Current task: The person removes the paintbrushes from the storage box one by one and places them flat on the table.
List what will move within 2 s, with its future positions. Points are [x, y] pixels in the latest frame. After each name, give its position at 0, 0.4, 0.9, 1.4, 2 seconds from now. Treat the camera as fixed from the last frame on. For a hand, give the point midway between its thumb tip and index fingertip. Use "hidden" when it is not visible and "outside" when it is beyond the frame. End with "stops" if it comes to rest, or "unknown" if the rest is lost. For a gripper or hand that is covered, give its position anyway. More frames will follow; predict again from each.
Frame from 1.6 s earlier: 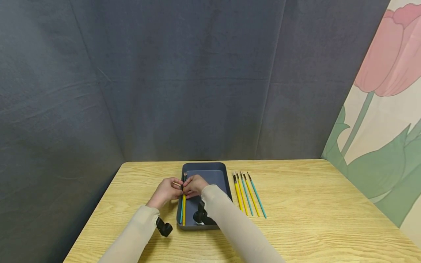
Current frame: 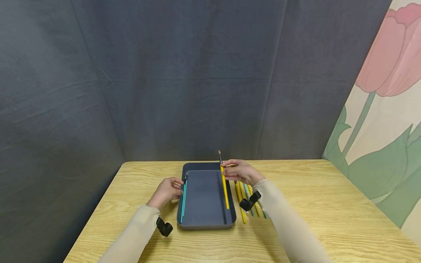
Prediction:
thick yellow paintbrush: [224, 181] [247, 181] [259, 189] [262, 193] [261, 192]
right hand: [227, 169] [249, 171] [262, 180] [264, 183] [263, 185]

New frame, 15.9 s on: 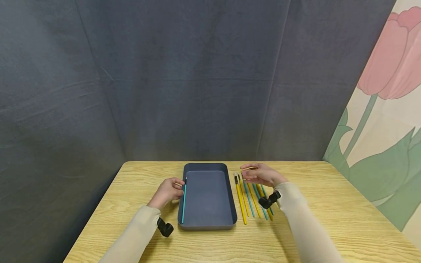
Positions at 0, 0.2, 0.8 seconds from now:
right hand: [247, 171] [238, 172] [207, 177]

